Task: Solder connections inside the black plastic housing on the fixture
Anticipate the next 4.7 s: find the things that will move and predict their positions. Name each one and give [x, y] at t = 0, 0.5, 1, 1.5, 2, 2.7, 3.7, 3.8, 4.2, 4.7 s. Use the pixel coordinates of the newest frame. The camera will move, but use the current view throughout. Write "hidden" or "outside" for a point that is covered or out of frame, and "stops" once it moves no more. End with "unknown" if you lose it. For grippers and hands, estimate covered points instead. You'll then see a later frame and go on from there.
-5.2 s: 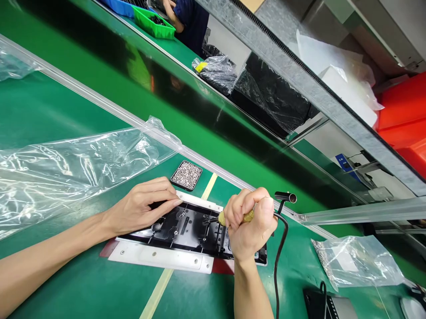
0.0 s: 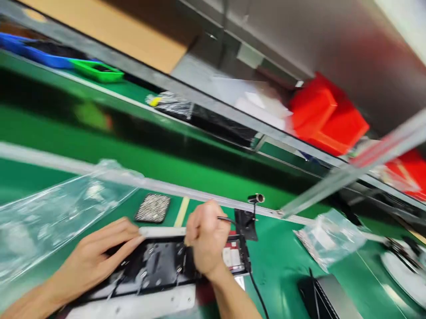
yellow-handled soldering iron: [202, 226] [195, 231] [192, 231] [190, 233] [193, 230] [190, 233] stops

